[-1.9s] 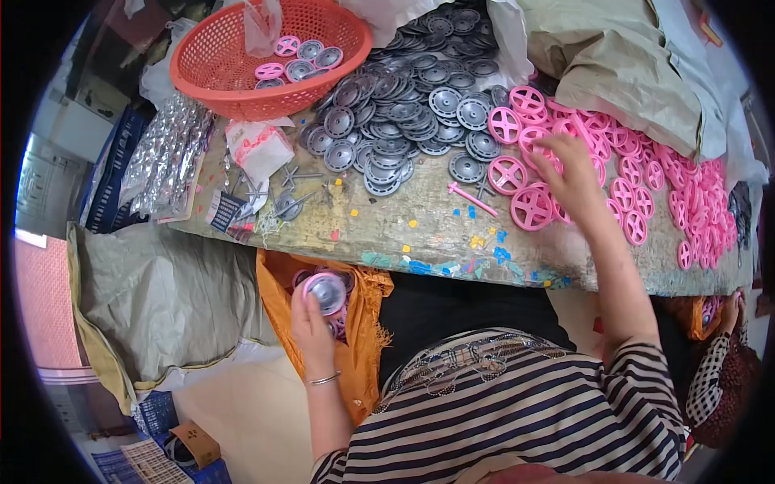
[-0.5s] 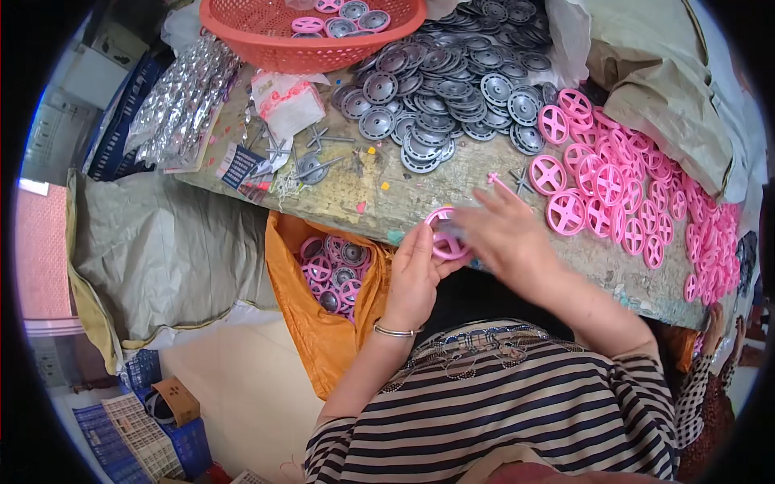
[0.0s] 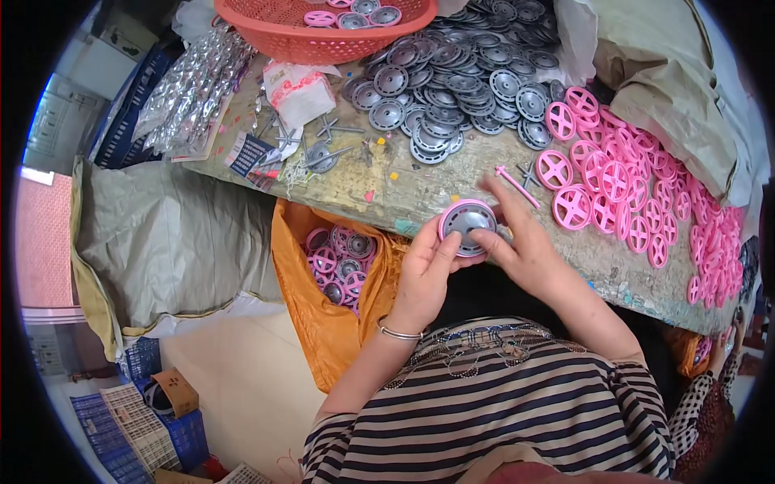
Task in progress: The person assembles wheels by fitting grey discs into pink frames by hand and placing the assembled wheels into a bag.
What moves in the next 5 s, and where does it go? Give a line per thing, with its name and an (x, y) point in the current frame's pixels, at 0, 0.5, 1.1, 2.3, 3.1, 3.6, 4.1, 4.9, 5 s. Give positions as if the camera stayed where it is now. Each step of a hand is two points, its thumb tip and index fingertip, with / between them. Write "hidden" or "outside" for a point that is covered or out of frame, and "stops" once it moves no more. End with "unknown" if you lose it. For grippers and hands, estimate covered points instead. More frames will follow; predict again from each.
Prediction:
pink wheel frame: (466, 226) (433, 238) hidden hidden hidden hidden hidden hidden hidden
grey disc: (467, 229) (432, 239) hidden hidden hidden hidden hidden hidden hidden
pink wheel frame: (581, 103) (581, 103) (576, 95) (441, 208) (482, 203) (492, 196) hidden hidden hidden
grey disc: hidden hidden hidden (504, 76) (481, 208) (489, 213) hidden hidden hidden
pink wheel frame: (559, 120) (559, 120) (559, 120) (559, 120) (559, 120) (559, 120) (579, 120) (452, 213) (451, 211)
left hand: (453, 234)/(462, 209) (414, 239)/(423, 219) (375, 254)/(369, 234) (429, 209)/(435, 191) (468, 202)/(473, 181) (477, 195)/(474, 184) (332, 254)/(315, 239) (444, 209)/(443, 188) (442, 211)/(438, 185)
right hand: (478, 232)/(481, 191) (498, 221)/(492, 214) (543, 127)/(558, 92) (516, 65)/(514, 70) (483, 201)/(479, 195) (491, 196)/(488, 200) (576, 133)/(588, 100) (530, 117)/(532, 96) (534, 113)/(534, 95)

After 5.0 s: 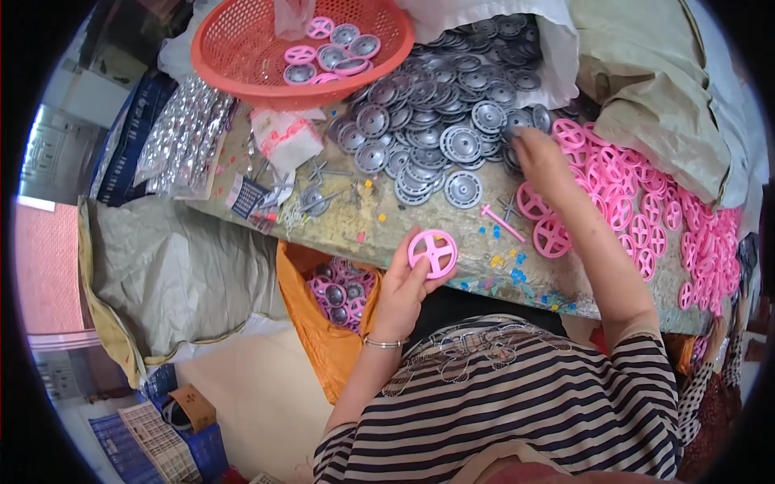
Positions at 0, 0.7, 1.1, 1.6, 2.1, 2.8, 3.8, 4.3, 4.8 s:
pink wheel frame: (432, 254) (449, 255) (341, 285) hidden hidden hidden hidden hidden hidden
grey disc: (515, 137) (450, 257) (341, 287) hidden hidden hidden hidden hidden hidden
pink wheel frame: (533, 200) (533, 200) (535, 199) (507, 208) (446, 264) (445, 239) hidden hidden hidden
grey disc: (488, 116) (488, 116) (488, 116) (488, 116) (488, 115) (447, 240) hidden hidden hidden
pink wheel frame: (569, 134) (569, 134) (569, 134) (569, 134) (569, 134) (569, 134) (568, 131) (431, 251) (451, 244)
grey disc: (463, 189) (463, 189) (463, 189) (463, 189) (463, 189) (463, 189) (463, 189) (472, 197) (455, 244)
left hand: (423, 257)/(420, 230) (446, 257)/(444, 230) (334, 280)/(326, 267) (439, 258)/(428, 230) (436, 256)/(444, 246) (438, 247)/(437, 218) (353, 281)/(338, 263) (423, 253)/(421, 242) (448, 254)/(443, 226)
right hand: (513, 146)/(513, 127) (453, 253)/(448, 243) (541, 201)/(547, 180) (511, 205)/(520, 187) (489, 124)/(491, 107) (451, 239)/(453, 217) (559, 137)/(568, 139) (472, 200)/(481, 177) (463, 237)/(460, 215)

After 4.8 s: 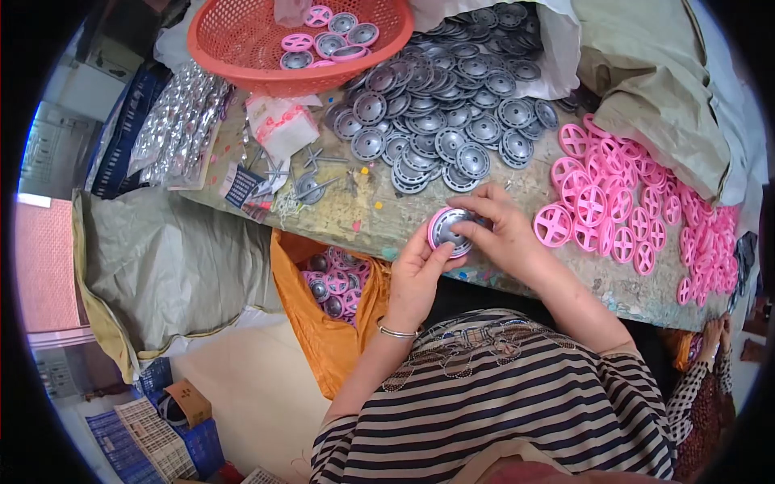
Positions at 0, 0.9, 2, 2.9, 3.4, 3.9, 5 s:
pink wheel frame: (574, 140) (570, 138) (418, 237) (467, 245) (332, 280) hidden hidden
grey disc: (472, 160) (472, 160) (459, 194) (463, 248) (334, 281) hidden hidden
pink wheel frame: hidden hidden hidden (597, 208) (592, 210) (454, 243) (428, 244)
grey disc: hidden hidden hidden (486, 134) (486, 134) (486, 134) (455, 229)
left hand: (447, 242)/(442, 213) (314, 278)/(300, 266) (415, 234)/(424, 218) (463, 265)/(448, 225) (336, 291)/(320, 265) (439, 250)/(439, 224) (424, 233)/(429, 218)
right hand: (462, 224)/(459, 202) (569, 140)/(575, 140) (461, 202)/(459, 170) (458, 254)/(455, 226) (583, 229)/(604, 181) (457, 263)/(455, 210) (465, 225)/(455, 203)

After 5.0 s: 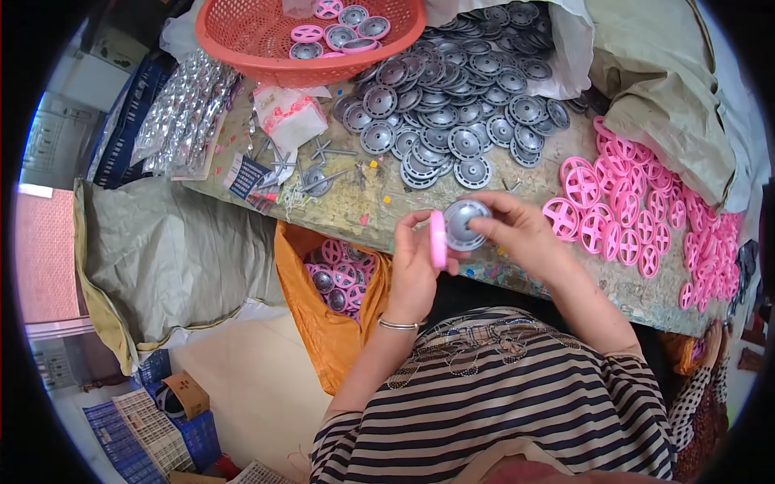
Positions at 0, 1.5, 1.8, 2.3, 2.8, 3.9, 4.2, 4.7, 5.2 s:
pink wheel frame: (561, 219) (561, 211) (517, 198) (438, 238) (449, 224) hidden hidden hidden hidden
grey disc: (465, 142) (465, 142) (465, 142) (467, 138) (452, 225) hidden hidden hidden hidden
pink wheel frame: hidden (563, 153) (563, 153) (563, 153) (563, 153) (559, 148) (459, 241) (429, 234) (456, 240)
grey disc: (472, 172) (472, 172) (472, 172) (472, 172) (472, 172) (472, 172) (472, 172) (482, 145) (457, 243)
left hand: (434, 229)/(440, 214) (339, 264)/(329, 244) (441, 250)/(436, 215) (429, 242)/(430, 225) (441, 233)/(440, 205) (326, 274)/(303, 257) (434, 244)/(427, 215) (414, 240)/(422, 229) (446, 247)/(448, 224)
right hand: (476, 221)/(466, 199) (555, 230)/(567, 193) (522, 211)/(513, 189) (470, 148)/(466, 129) (461, 222)/(457, 186) (555, 155)/(565, 130) (470, 238)/(461, 217) (479, 160)/(482, 145) (461, 237)/(454, 225)

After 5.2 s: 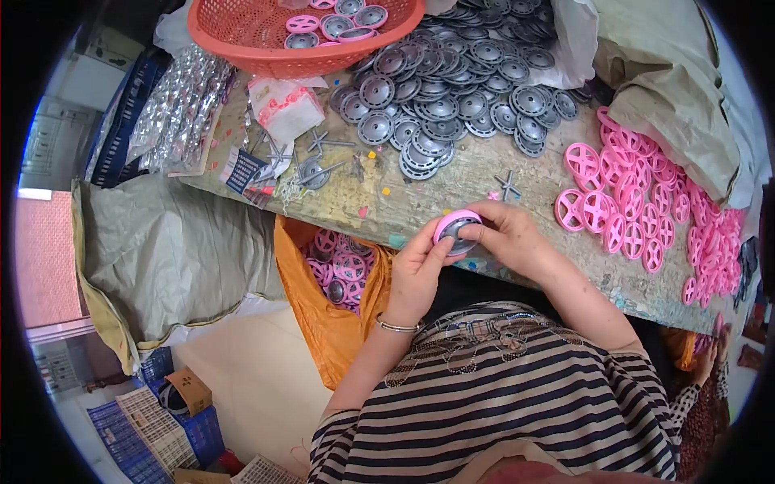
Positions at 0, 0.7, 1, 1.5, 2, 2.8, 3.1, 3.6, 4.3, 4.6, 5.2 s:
pink wheel frame: (582, 161) (582, 161) (582, 161) (540, 183) (465, 222) (378, 246) hidden hidden hidden hidden hidden
grey disc: (564, 105) (567, 103) (584, 112) (547, 150) (469, 227) (383, 247) hidden hidden hidden hidden hidden
pink wheel frame: hidden hidden hidden hidden hidden hidden hidden (585, 100) (461, 229) (448, 226) (466, 230)
grey disc: hidden hidden hidden hidden hidden hidden hidden (579, 118) (581, 119) (568, 126) (467, 234)
left hand: (447, 240)/(449, 216) (323, 264)/(310, 250) (361, 256)/(363, 243) (455, 246)/(454, 218) (460, 238)/(460, 204) (391, 259)/(368, 226) (335, 293)/(314, 270) (358, 271)/(353, 256) (445, 232)/(451, 210) (435, 233)/(440, 212) (455, 241)/(458, 214)
right hand: (463, 230)/(455, 217) (570, 112)/(570, 94) (590, 125)/(588, 129) (556, 159)/(545, 161) (484, 233)/(490, 215) (539, 164)/(535, 144) (591, 90)/(589, 67) (587, 109)/(587, 104) (587, 124)/(589, 104) (578, 125)/(572, 114) (466, 229)/(462, 217)

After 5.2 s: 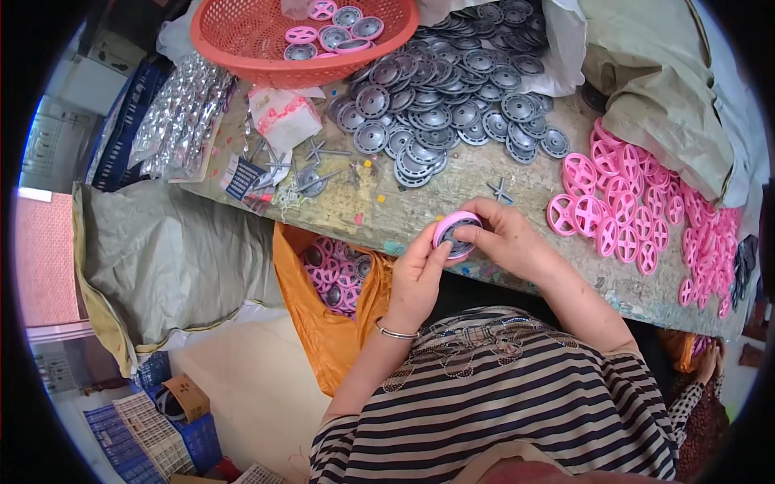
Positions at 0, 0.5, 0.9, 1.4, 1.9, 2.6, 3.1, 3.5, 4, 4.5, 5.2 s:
pink wheel frame: (458, 235) (436, 249) (432, 245) (323, 275) hidden hidden hidden hidden hidden hidden hidden
grey disc: (459, 238) (435, 252) (431, 246) (324, 277) hidden hidden hidden hidden hidden hidden hidden
pink wheel frame: (579, 173) (579, 173) (579, 173) (580, 174) (495, 212) (440, 237) (453, 232) (389, 257) hidden hidden hidden
grey disc: (553, 143) (553, 143) (553, 143) (553, 143) (553, 143) (534, 145) (455, 236) (389, 258) hidden hidden hidden
grey disc: hidden hidden hidden hidden hidden hidden hidden hidden (451, 118) (481, 137) (481, 137)
left hand: (447, 245)/(450, 219) (419, 244)/(423, 232) (405, 236)/(421, 230) (312, 273)/(305, 261) (436, 235)/(433, 207) (438, 241)/(440, 222) (444, 241)/(445, 213) (375, 254)/(378, 236) (346, 270)/(338, 255) (382, 261)/(383, 252) (376, 234)/(375, 227)
right hand: (458, 233)/(454, 223) (457, 249)/(453, 231) (498, 240)/(498, 205) (584, 177)/(600, 155) (529, 207)/(511, 206) (543, 149)/(536, 143) (458, 236)/(449, 221) (457, 219)/(454, 208) (470, 129)/(471, 122) (494, 132)/(505, 103) (550, 130)/(547, 118)

